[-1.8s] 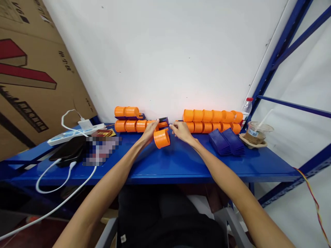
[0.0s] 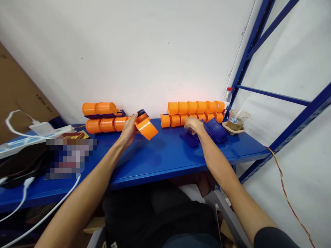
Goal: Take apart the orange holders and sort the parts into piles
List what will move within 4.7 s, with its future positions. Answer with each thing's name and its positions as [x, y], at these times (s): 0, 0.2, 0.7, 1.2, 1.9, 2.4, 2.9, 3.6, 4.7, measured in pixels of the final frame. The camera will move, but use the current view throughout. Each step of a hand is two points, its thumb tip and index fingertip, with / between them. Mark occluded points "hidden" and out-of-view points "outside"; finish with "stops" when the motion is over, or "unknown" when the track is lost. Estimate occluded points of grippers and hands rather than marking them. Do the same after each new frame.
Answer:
orange cup-shaped holder: [147, 128] [145, 127] [151, 114] [149, 120] [152, 121] [155, 121] stops
orange cup-shaped holder: [133, 121] [133, 121] [133, 121] [133, 121] [133, 121] [131, 122] [132, 125] [144, 134] [136, 127]
left hand: [138, 113]/[143, 117] [135, 114]/[136, 120] [127, 107]/[133, 116] [111, 104]/[121, 115] [104, 110]/[112, 114] [100, 111]/[108, 114] [124, 105]/[135, 113] unknown
right hand: [186, 129]/[186, 130] [171, 119]/[163, 113] [156, 125]/[152, 112] [154, 125]/[152, 117] [153, 127]/[152, 115] [136, 127]/[132, 119] [139, 132]/[124, 121] [150, 123]/[152, 129] [180, 114]/[181, 117]

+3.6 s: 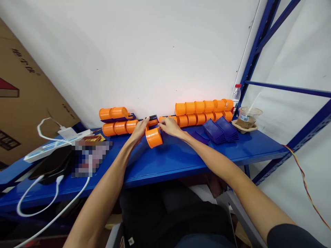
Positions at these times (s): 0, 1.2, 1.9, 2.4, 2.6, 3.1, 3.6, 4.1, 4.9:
orange cup-shaped holder: [154, 136] [146, 128] [152, 131] [155, 133] [156, 133] [150, 120] [167, 110] [168, 110] [170, 110]
dark blue plastic plate: hidden [187, 123] [198, 136] [198, 138] [200, 139] [199, 137] stops
right hand: [159, 125]/[160, 130] [187, 115]/[188, 117] [195, 129]/[197, 129] [197, 138]/[195, 137] [190, 132]/[191, 132] [156, 124]/[150, 115] [170, 116]/[168, 109] [172, 116]/[169, 110] [124, 118]/[120, 108]

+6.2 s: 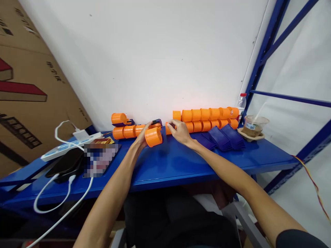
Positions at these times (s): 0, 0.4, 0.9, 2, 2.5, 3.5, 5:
orange cup-shaped holder: [156, 136] [166, 143] [167, 142] [158, 134] [160, 136] [163, 115] [167, 117]
right hand: [166, 126]/[165, 128] [168, 132]/[170, 138] [168, 130]/[170, 137] [203, 129]/[201, 128] [202, 131]/[202, 130] [166, 121]/[165, 114] [142, 131]/[139, 122]

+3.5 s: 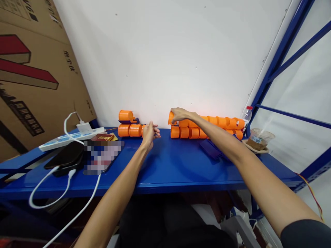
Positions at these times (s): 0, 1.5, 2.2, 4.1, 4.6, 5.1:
orange cup-shaped holder: [144, 130] [146, 125] [161, 140] [158, 135] [161, 135] [158, 128]
left hand: [151, 121]/[157, 125] [176, 143]/[170, 145] [163, 119]/[165, 125] [152, 118]/[162, 124] [156, 119]/[164, 122] unknown
right hand: [173, 124]/[173, 117] [148, 131]/[146, 122] [162, 145]/[158, 132] [208, 132]/[207, 133] [209, 135]/[209, 135] [162, 133]/[155, 124]

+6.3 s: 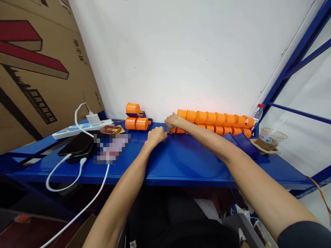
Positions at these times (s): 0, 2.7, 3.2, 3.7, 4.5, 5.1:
orange cup-shaped holder: [133, 108] [175, 139] [177, 141] [172, 134] [174, 132] [168, 116]
dark blue plastic plate: hidden hidden hidden [189, 136] [217, 146] hidden
left hand: [166, 134]/[164, 134] [176, 118]/[176, 125] unknown
right hand: [171, 132]/[169, 127] [180, 127]/[177, 131] [180, 127]/[178, 133] [194, 126]/[191, 128] [209, 128]/[208, 129] [167, 124]/[164, 114]

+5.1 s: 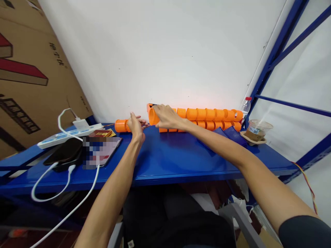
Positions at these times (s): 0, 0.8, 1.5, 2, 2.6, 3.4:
orange cup-shaped holder: [154, 115] [149, 126] [148, 126] [148, 127] hidden hidden
orange cup-shaped holder: [129, 125] hidden hidden [132, 102] [151, 132] [163, 138]
left hand: [132, 111]/[141, 117] [125, 115]/[130, 116] [138, 110]/[138, 120] [120, 110]/[125, 117] [153, 113]/[155, 118] [166, 117]/[165, 123]
right hand: [157, 124]/[153, 114] [154, 132]/[152, 123] unknown

